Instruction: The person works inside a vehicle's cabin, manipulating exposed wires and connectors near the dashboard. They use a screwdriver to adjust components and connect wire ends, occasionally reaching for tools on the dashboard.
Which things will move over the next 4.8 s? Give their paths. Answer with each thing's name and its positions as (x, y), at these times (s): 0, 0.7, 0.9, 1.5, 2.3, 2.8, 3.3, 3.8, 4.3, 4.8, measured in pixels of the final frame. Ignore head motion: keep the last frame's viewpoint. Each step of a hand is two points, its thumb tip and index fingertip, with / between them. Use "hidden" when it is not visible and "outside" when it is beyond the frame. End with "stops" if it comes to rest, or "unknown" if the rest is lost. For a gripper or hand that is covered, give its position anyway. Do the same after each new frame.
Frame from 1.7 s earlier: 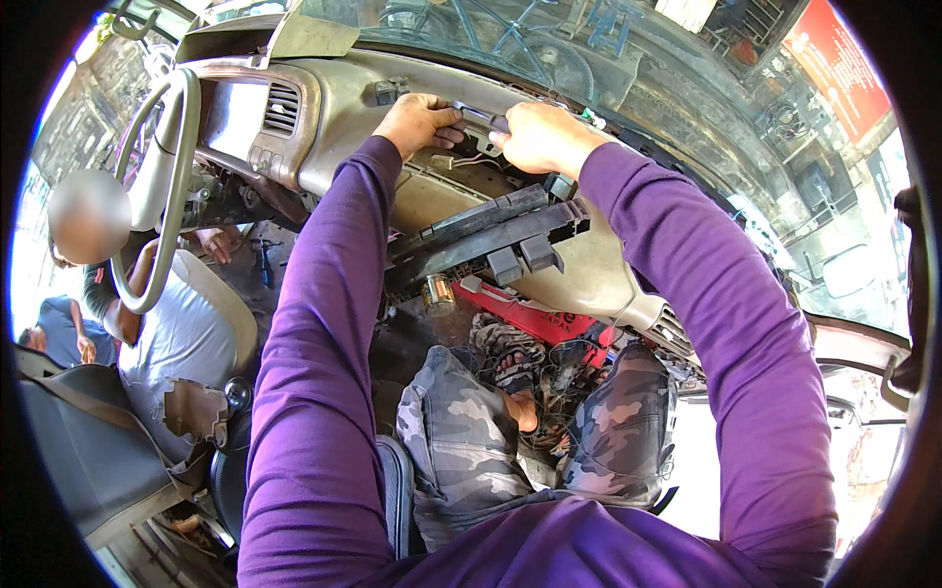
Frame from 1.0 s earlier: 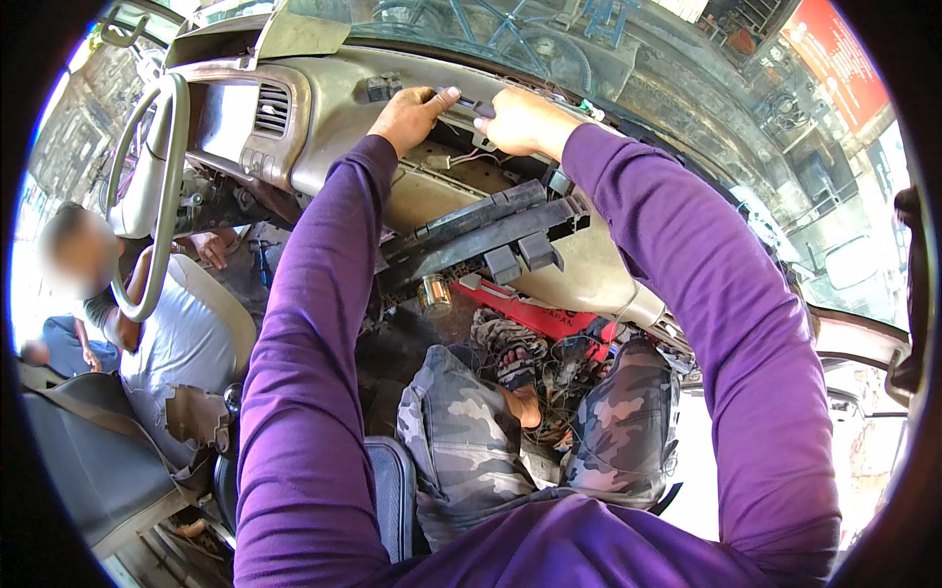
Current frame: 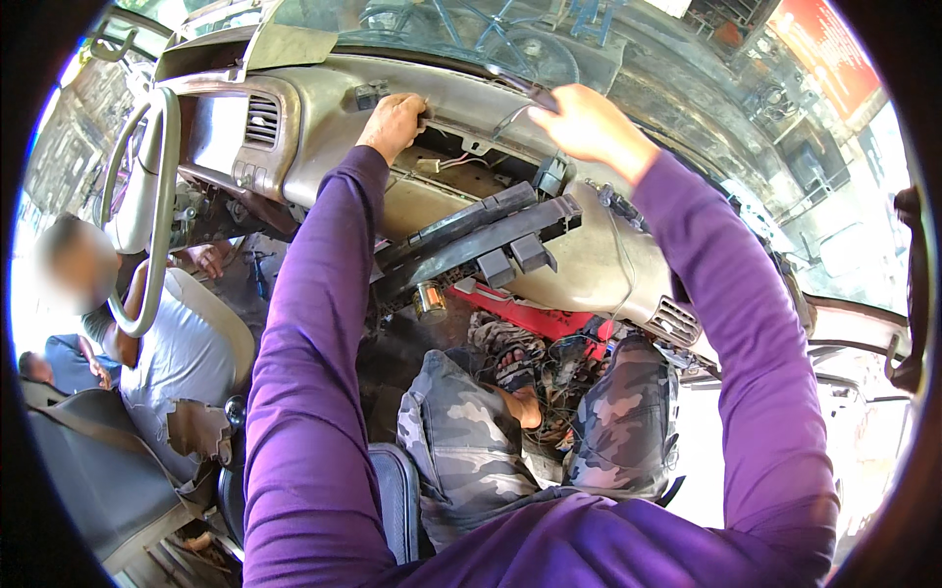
dark metal pliers: (527, 90) (694, 306) stops
long blue wire: hidden (714, 197) (714, 197) (714, 197) (715, 193) (722, 200) (651, 234) (550, 281) (538, 277) (519, 269)
left hand: (424, 105)/(427, 116) (395, 101)/(399, 103) (397, 103)/(400, 107) (406, 106)/(409, 112) (406, 105)/(408, 112) (400, 104)/(402, 111) (412, 109)/(414, 98) (429, 93)/(440, 120) (430, 112)/(437, 120) (417, 106)/(422, 111)
right hand: (535, 116)/(558, 119) (697, 340)/(713, 327) (701, 319)/(716, 309) (697, 235)/(707, 232) (760, 213)/(761, 206) unknown

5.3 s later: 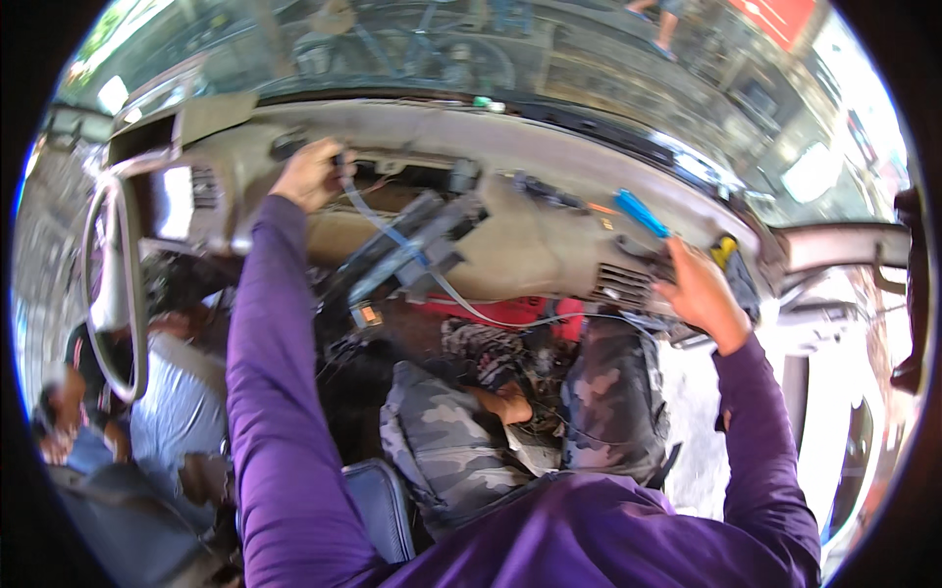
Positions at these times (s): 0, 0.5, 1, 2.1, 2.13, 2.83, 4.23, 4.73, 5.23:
dark metal pliers: (652, 260) (594, 136) (398, 139) (384, 148) (384, 149) (372, 143) (677, 210) hidden hidden
long blue wire: (431, 270) (447, 258) (444, 255) (449, 265) (449, 266) (448, 265) (428, 268) (439, 267) (439, 260)
left hand: (337, 144)/(339, 148) (338, 143)/(344, 142) (350, 137)/(349, 144) (360, 150)/(364, 148) (359, 150)/(363, 148) (357, 130)/(344, 153) (331, 142)/(340, 132) (343, 142)/(336, 129) (342, 140)/(340, 135)
right hand: (661, 284)/(670, 242) (591, 172)/(610, 155) (427, 151)/(441, 138) (401, 165)/(424, 156) (401, 164)/(423, 154) (380, 159)/(405, 154) (685, 218)/(692, 208) (356, 123)/(345, 109) (365, 134)/(365, 129)

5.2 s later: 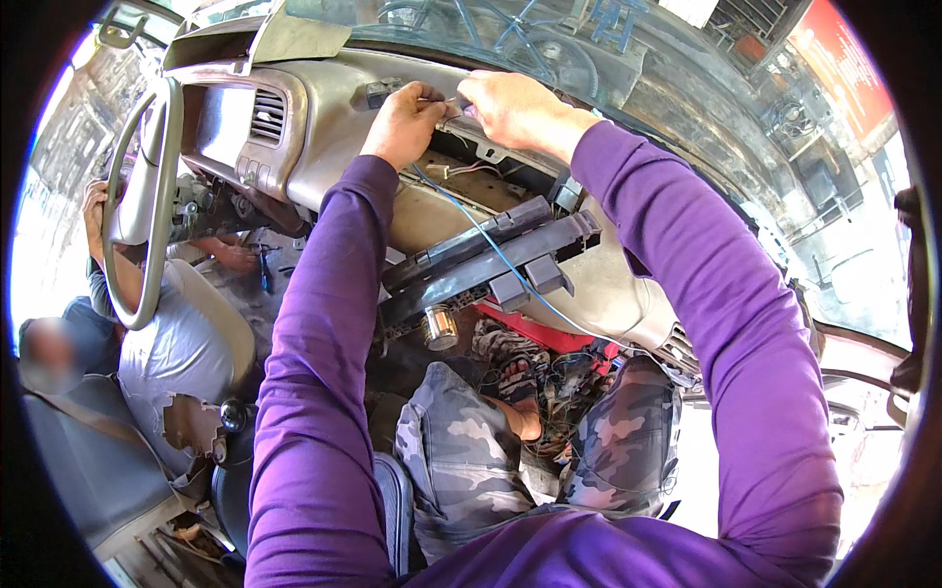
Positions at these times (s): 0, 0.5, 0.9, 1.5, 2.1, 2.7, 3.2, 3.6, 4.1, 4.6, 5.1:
long blue wire: (508, 265) (508, 263) (511, 269) (510, 266) (516, 268) (511, 266) (512, 268) (511, 271) (508, 266) (497, 267) (448, 340)
left hand: (441, 108)/(438, 101) (450, 113)/(453, 110) (456, 116)/(455, 118) (445, 122)/(443, 117) (452, 123)/(448, 116) (450, 124)/(448, 118) (450, 120)/(446, 113) (450, 124)/(448, 115) (451, 122)/(449, 116) (443, 115)/(435, 110) (427, 136)/(420, 128)
right hand: (470, 110)/(470, 104) (463, 104)/(456, 101) (476, 109)/(469, 106) (459, 104)/(455, 119) (462, 116)/(467, 119) (475, 118)/(468, 112) (473, 103)/(473, 99) (466, 119)/(463, 115) (473, 124)/(467, 111) (498, 124)/(509, 94) (747, 323)/(753, 312)

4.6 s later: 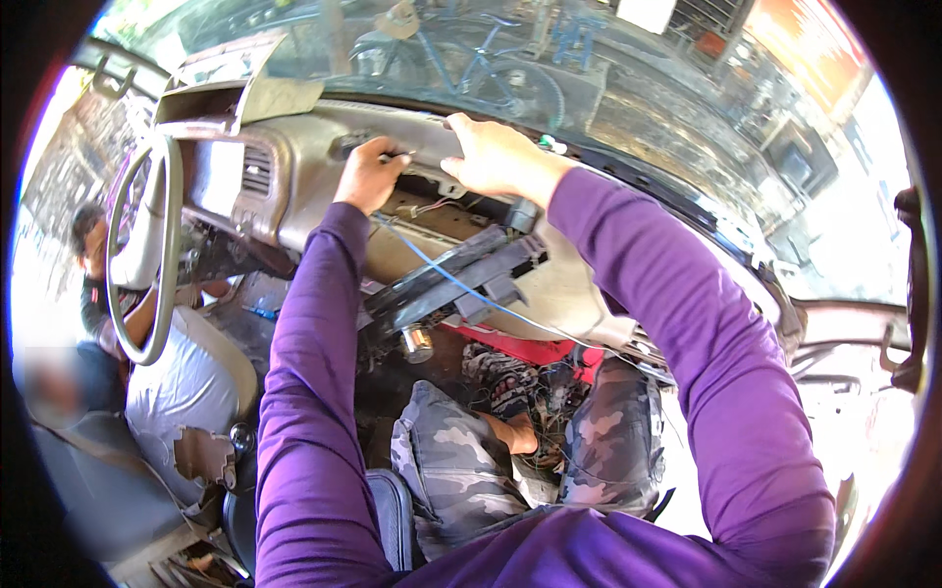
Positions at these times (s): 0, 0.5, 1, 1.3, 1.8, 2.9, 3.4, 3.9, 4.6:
dark metal pliers: hidden (711, 281) (711, 281) (711, 281) (711, 281) (711, 281) (711, 281) (701, 268) (715, 222)
long blue wire: (468, 290) (431, 361) (428, 354) (439, 355) (513, 351) (485, 348) (447, 353) (468, 354) (471, 358)
left hand: (406, 157)/(399, 153) (394, 178)/(388, 171) (378, 169)/(369, 169) (388, 171)/(379, 164) (419, 179)/(403, 168) (415, 172)/(397, 169) (392, 184)/(379, 174) (399, 180)/(386, 171) (408, 178)/(398, 175)
right hand: (452, 161)/(461, 132) (711, 309)/(717, 299) (657, 406)/(660, 398) (628, 411)/(634, 406) (624, 400)/(632, 389) (619, 399)/(625, 396) (651, 390)/(657, 387) (707, 286)/(717, 257) (710, 251)/(721, 235)

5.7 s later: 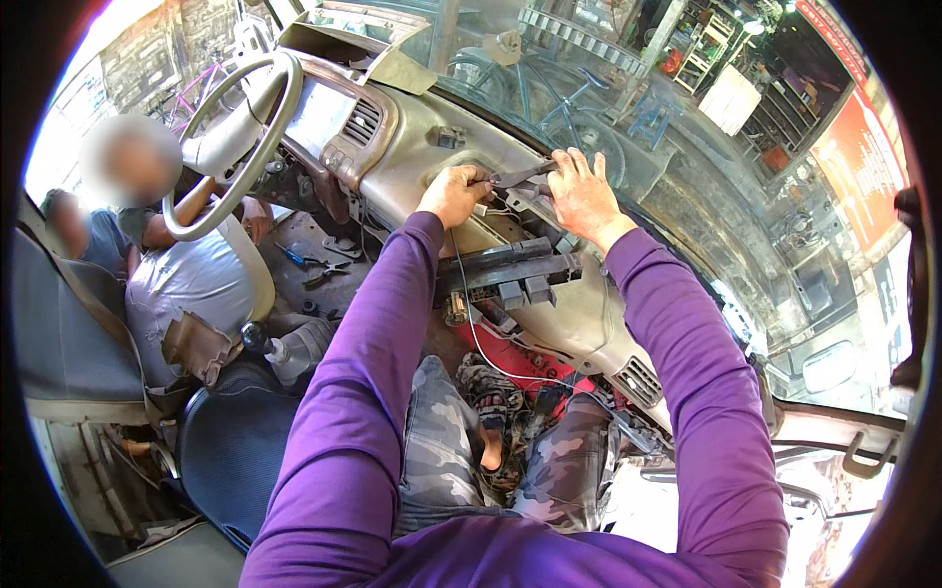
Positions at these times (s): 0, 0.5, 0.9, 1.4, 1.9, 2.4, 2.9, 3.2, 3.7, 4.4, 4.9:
dark metal pliers: (524, 175) (518, 175) (520, 176) (504, 194) (526, 173) (523, 174) (518, 197) (587, 189) (734, 386) stops
long blue wire: (480, 350) (479, 352) (477, 344) (474, 346) (480, 351) (475, 350) (476, 351) (455, 342) (428, 329) (427, 331) (422, 339)
left hand: (488, 188)/(488, 190) (487, 189)/(489, 191) (487, 187)/(490, 191) (484, 187)/(482, 185) (487, 188)/(489, 189) (487, 192)/(489, 195) (483, 189)/(479, 186) (488, 187)/(476, 185) (475, 180)/(452, 177) (443, 174)/(429, 167) (464, 181)/(448, 165)
right hand: (556, 198)/(559, 179) (557, 191)/(557, 178) (555, 192)/(557, 177) (530, 215)/(546, 228) (565, 186)/(565, 170) (561, 180)/(557, 166) (539, 219)/(553, 216) (607, 229)/(620, 229) (718, 399)/(726, 406) (726, 398)/(732, 399) (728, 401)/(737, 403)

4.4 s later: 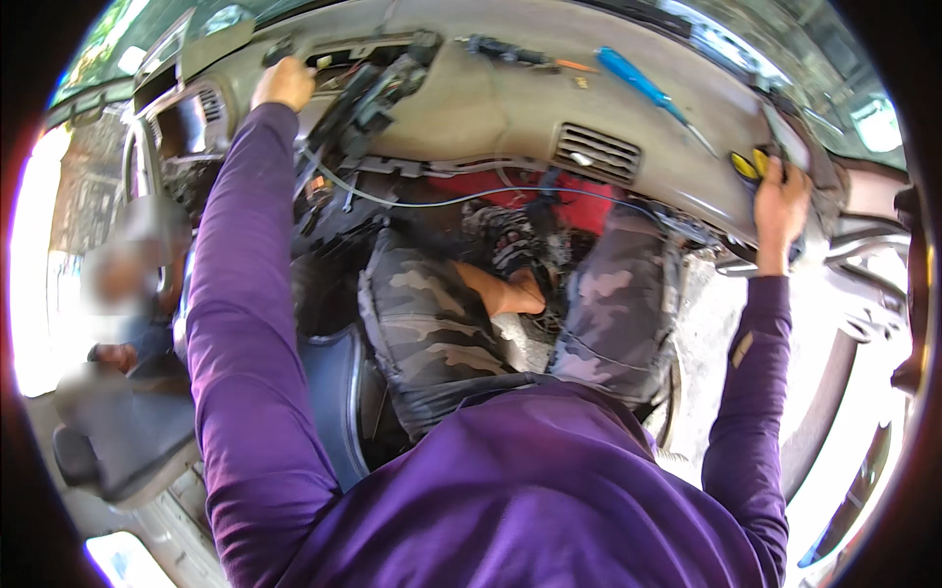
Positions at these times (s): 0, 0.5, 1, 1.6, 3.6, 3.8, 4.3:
long blue wire: (405, 204) (400, 216) (411, 221) (418, 226) (455, 191) stops
left hand: (304, 75)/(292, 79) (316, 67)/(299, 66) (313, 73)/(301, 76) (332, 87)/(317, 82) (323, 431)/(300, 425) stops
right hand: (767, 153)/(778, 155) (774, 159)/(788, 160) (770, 163)/(777, 167) (775, 166)/(783, 168) (797, 154)/(800, 156) stops

